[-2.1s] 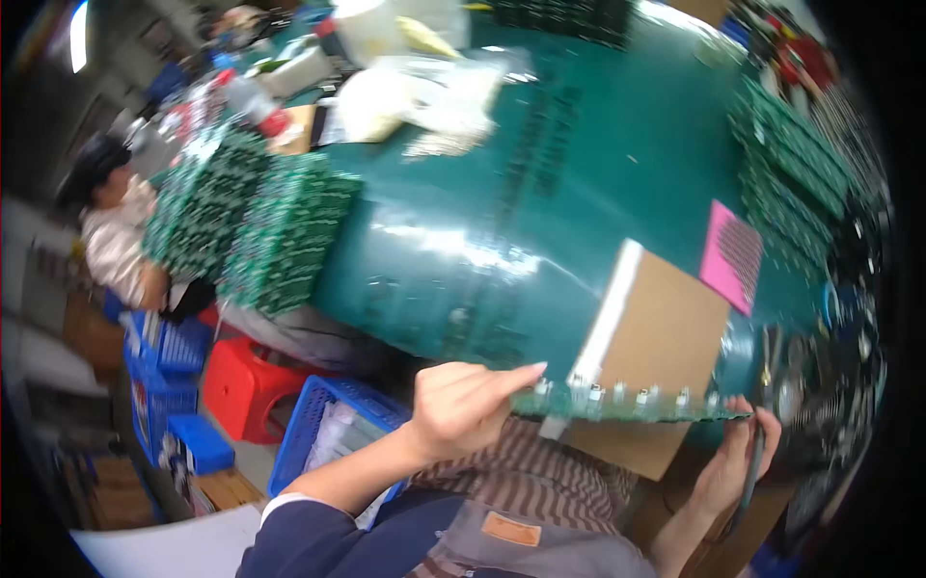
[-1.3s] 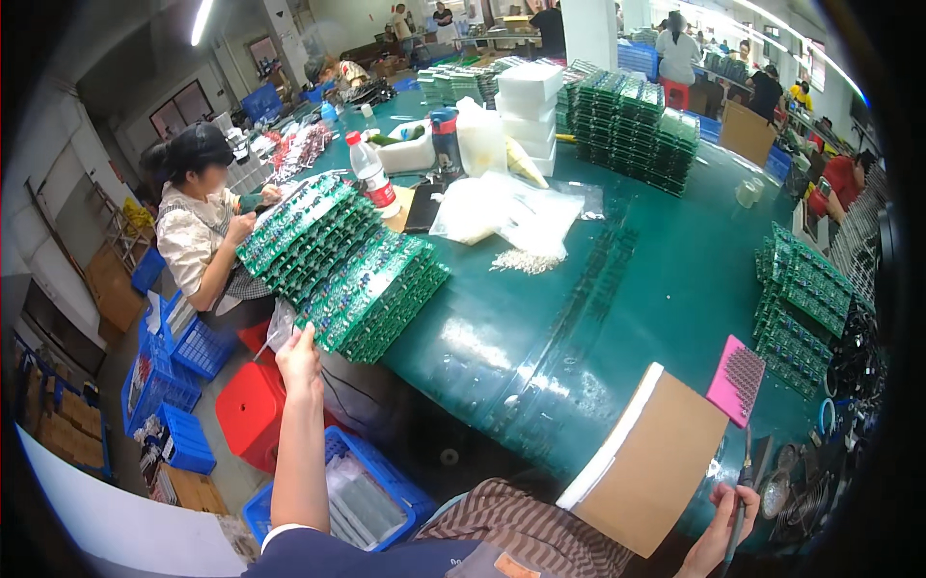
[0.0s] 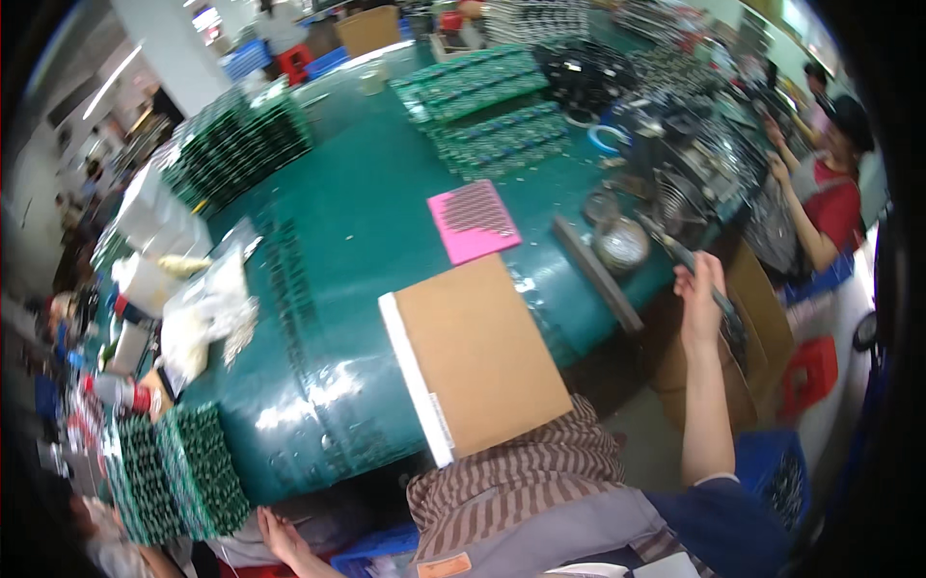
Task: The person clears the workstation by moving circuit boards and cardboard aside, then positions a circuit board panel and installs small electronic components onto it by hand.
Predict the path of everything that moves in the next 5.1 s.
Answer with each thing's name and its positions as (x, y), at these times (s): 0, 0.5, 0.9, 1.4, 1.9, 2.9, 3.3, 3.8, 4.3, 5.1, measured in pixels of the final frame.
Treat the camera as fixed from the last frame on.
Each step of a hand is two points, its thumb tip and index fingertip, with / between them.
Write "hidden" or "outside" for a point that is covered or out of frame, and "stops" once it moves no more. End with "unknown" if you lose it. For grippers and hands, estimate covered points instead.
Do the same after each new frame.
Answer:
soldering iron: (683, 257) (668, 242) (663, 243) (664, 252) (669, 266) stops
brown cardboard pad with white edge: (475, 357) (475, 357) (475, 357) (475, 357) (475, 357) (225, 303) (236, 255) (246, 250) stops
green circuit board panel: (475, 79) (475, 79) (475, 79) (475, 79) (475, 79) (475, 79) (475, 79) (487, 86) (434, 232) (428, 377)
left hand: (263, 509)/(257, 503) (259, 502)/(267, 502) (255, 505)/(268, 507) (261, 502)/(261, 509) (353, 479)/(343, 472) (210, 354)/(205, 339) (232, 255)/(225, 260) (240, 270)/(247, 276) (220, 328)/(217, 322) (238, 295)/(232, 300)
right hand: (701, 256)/(692, 255) (683, 235)/(667, 237) (670, 231)/(662, 240) (673, 245)/(655, 248) (655, 289)/(647, 286) (486, 270)/(469, 232) (495, 114)/(468, 57) (508, 109)/(473, 54) (437, 249)/(385, 211) (412, 431)/(404, 404)

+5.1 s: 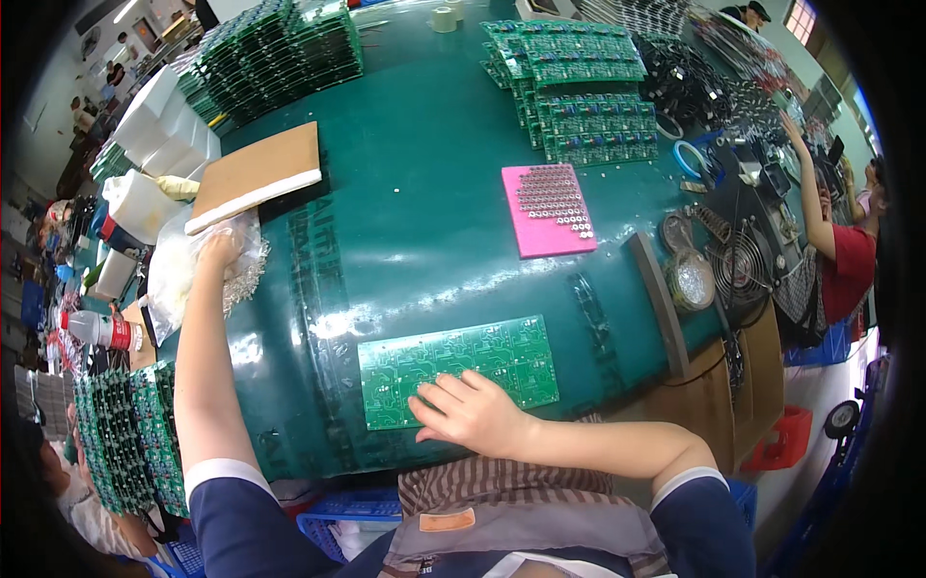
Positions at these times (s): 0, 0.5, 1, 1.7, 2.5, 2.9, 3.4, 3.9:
handful of small white plastic spacers: hidden hidden hidden (362, 309) (457, 363) (485, 381) (492, 383) hidden
left hand: (243, 228)/(235, 232) (235, 221)/(237, 211) (196, 264)/(196, 263) (365, 263)/(360, 276) (461, 322)/(474, 329) (480, 330)/(508, 329) (482, 337)/(504, 353) (497, 351)/(518, 378)
right hand: (431, 430)/(430, 401) (521, 264)/(526, 254) (534, 225)/(532, 215) (461, 313)/(469, 306) (490, 351)/(491, 340) (518, 349)/(518, 335) (524, 351)/(527, 338) (525, 362)/(528, 352)

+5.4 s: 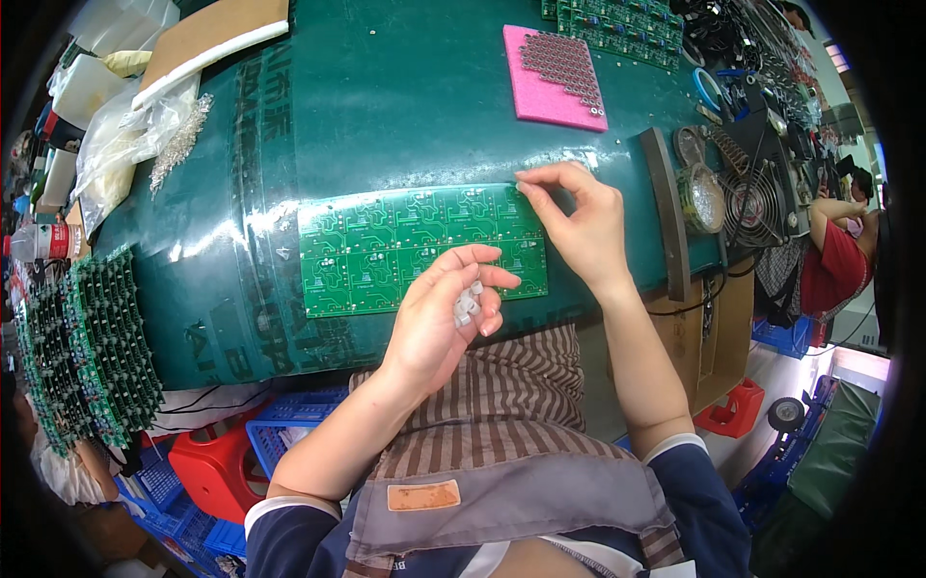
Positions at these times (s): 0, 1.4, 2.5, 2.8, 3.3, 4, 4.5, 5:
handful of small white plastic spacers: (467, 305) (458, 299) (454, 284) (459, 302) (456, 321) (447, 286) (445, 291) (451, 294)
small round metal component: hidden (588, 97) (490, 248) (477, 175) (470, 177) (471, 180) stops
left hand: (470, 260)/(495, 253) (494, 270)/(514, 252) (469, 249)/(491, 231) (453, 253)/(474, 238) (463, 253)/(487, 251) (474, 260)/(486, 242) (480, 261)/(488, 250) (487, 266)/(495, 257)
right hand: (532, 187)/(531, 176) (588, 100)/(594, 96) (506, 253)/(500, 240) (489, 179)/(487, 170) (484, 176)/(483, 168) (486, 179)/(491, 175) (490, 183)/(493, 178) (575, 92)/(579, 89)

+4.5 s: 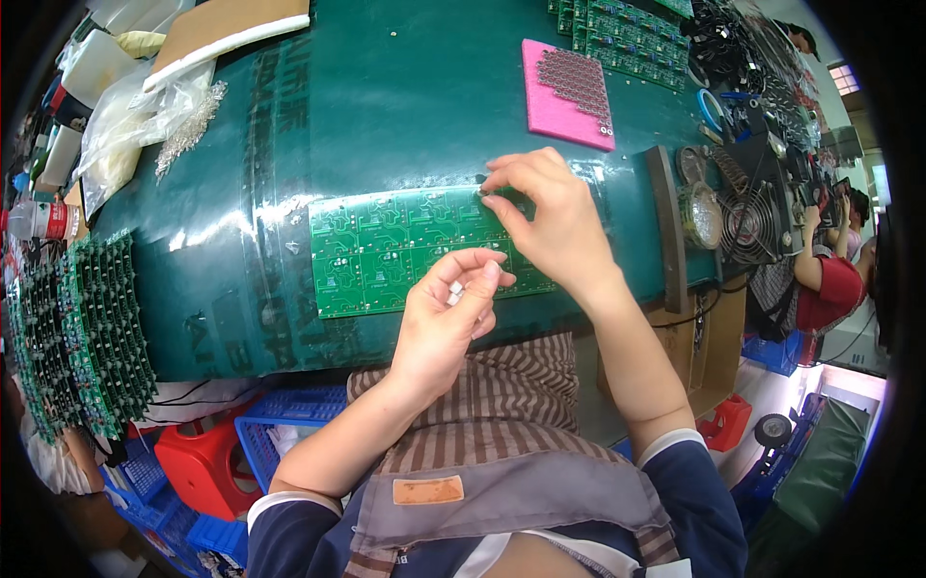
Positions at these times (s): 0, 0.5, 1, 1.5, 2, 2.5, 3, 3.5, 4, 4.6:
handful of small white plastic spacers: (454, 293) (460, 296) (442, 294) (435, 297) (445, 321) (453, 305) (451, 307) hidden hidden hidden
small round metal component: hidden (592, 109) (500, 256) (489, 255) (470, 236) (438, 187) (434, 189) stops
left hand: (491, 266)/(497, 255) (497, 271)/(505, 263) (469, 259)/(484, 252) (471, 264)/(478, 252) (457, 265)/(463, 257) (451, 262)/(472, 254) (438, 260)/(468, 254) (450, 265)/(479, 256) (433, 280)/(443, 266) (398, 251)/(414, 234)
right hand: (502, 190)/(507, 185) (586, 107)/(590, 104) (515, 254)/(510, 240) (511, 256)/(506, 241) (488, 239)/(487, 231) (450, 183)/(450, 176) (451, 189)/(450, 183) (515, 132)/(516, 122) (548, 95)/(561, 90) (464, 264)/(475, 252)

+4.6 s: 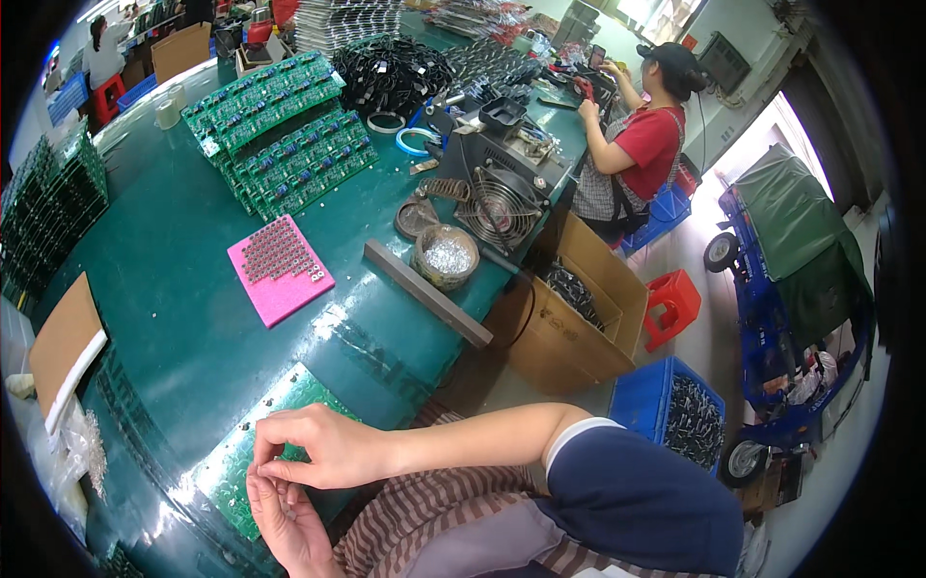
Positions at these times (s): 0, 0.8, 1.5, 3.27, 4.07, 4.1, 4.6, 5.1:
handful of small white plastic spacers: hidden (276, 513) (296, 518) hidden (282, 513) (279, 514) (264, 523) (268, 537)
small round metal component: (256, 470) (239, 482) (203, 466) (210, 468) stops
small round metal component: hidden hidden hidden hidden (237, 283) (234, 296) (240, 506) (197, 485)
left hand: (252, 478)/(256, 458) (242, 490)/(253, 468) (260, 495)/(278, 493) (271, 488)/(280, 474) (278, 494)/(280, 478) (276, 495)/(278, 479) (258, 504)/(256, 486) (233, 519)/(240, 493)
right hand: (273, 472)/(274, 459) (255, 472)/(246, 464) (221, 436)/(222, 429) (234, 438)/(232, 435) (255, 276)/(254, 272) (249, 289)/(248, 285) (262, 492)/(254, 486) (212, 466)/(210, 459)

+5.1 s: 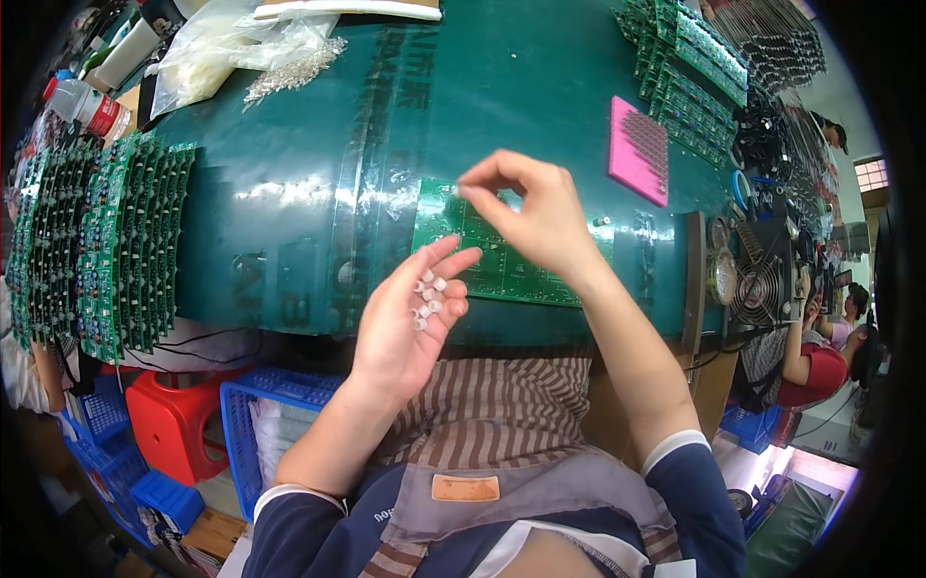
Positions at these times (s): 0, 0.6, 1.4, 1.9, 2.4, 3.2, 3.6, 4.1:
handful of small white plastic spacers: (428, 298) (351, 273) (423, 282) hidden hidden hidden (474, 339) hidden
small round metal component: hidden hidden hidden (636, 142) (527, 268) (491, 269) (470, 250) (447, 228)
left hand: (427, 250)/(451, 238) (322, 221)/(348, 225) (413, 255)/(427, 243) (485, 275)/(493, 263) (511, 273)/(518, 262) (476, 298)/(489, 275) (471, 323)/(492, 311) (462, 310)/(486, 310)
right hand: (473, 194)/(472, 187) (462, 178)/(460, 172) (586, 139)/(588, 132) (639, 148)/(644, 145) (546, 271)/(548, 262) (505, 270)/(503, 261) unknown

